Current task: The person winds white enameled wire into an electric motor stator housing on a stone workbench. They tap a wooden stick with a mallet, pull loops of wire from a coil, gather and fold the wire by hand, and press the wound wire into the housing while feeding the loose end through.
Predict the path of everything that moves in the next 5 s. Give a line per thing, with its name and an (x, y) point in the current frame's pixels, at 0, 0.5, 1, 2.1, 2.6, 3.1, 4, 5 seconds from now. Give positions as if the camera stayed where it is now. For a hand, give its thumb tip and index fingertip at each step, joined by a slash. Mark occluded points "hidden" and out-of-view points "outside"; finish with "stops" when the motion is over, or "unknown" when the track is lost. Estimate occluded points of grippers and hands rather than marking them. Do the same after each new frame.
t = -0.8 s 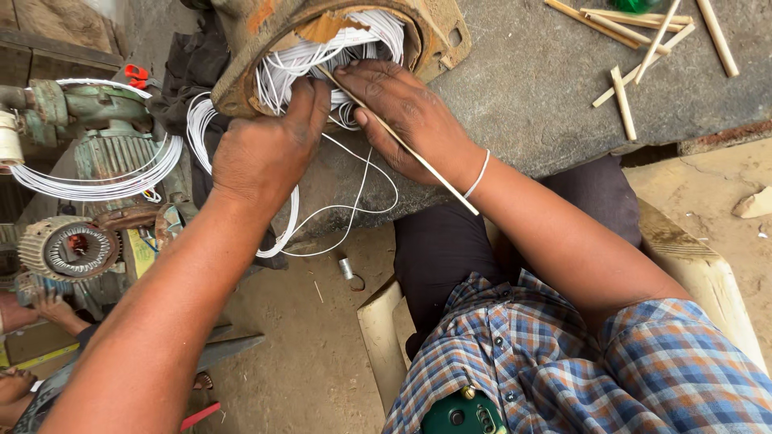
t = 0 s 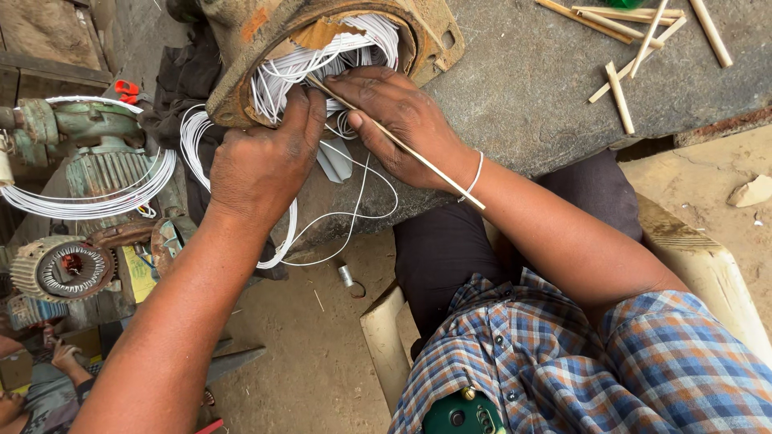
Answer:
long thin wooden stick: (396, 141) (341, 157) (314, 132) hidden hidden hidden (346, 74) (346, 74)
white wire winding bundle: (316, 58) (306, 62) (277, 105) (277, 87) (309, 59) (338, 33) (335, 47) (285, 54)
left hand: (295, 129)/(307, 89) (312, 262)/(323, 241) (343, 314)/(344, 300) (383, 306)/(386, 292) (443, 303)/(446, 294) (431, 307)/(431, 292) (436, 301)/(437, 285) (426, 298)/(427, 292)
right hand: (350, 118)/(330, 78) (297, 116)/(294, 74) (295, 133)/(293, 80) (304, 82)/(305, 73) unknown

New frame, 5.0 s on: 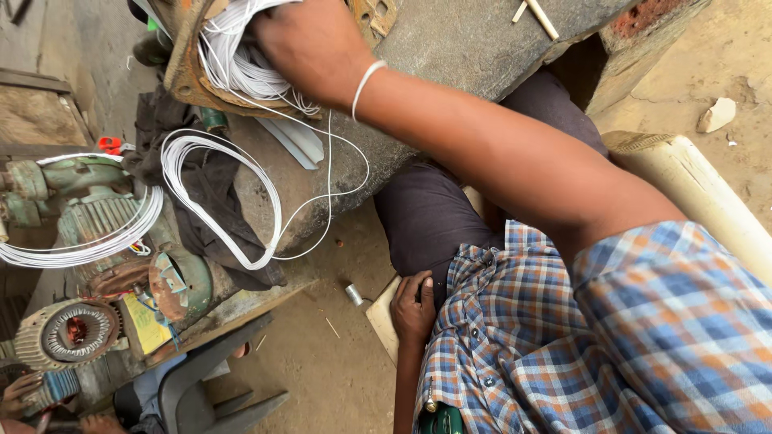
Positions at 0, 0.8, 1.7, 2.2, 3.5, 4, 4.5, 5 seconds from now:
white wire winding bundle: (239, 51) (235, 53) (232, 60) (287, 29) (275, 42) (278, 33) (269, 22) (281, 7)
left hand: (429, 277)/(429, 273) (430, 275)/(429, 272) (430, 278)/(430, 275) (392, 248)/(388, 238) (301, 89)/(299, 81) (291, 44)/(293, 31) (301, 93)/(285, 66) (309, 69)/(303, 64)
right hand: (261, 42)/(273, 41) (264, 47)/(267, 29) (267, 43)/(263, 36) outside (326, 81)/(310, 61) (364, 47)/(358, 27) (316, 73)/(291, 44) (322, 66)/(321, 55)

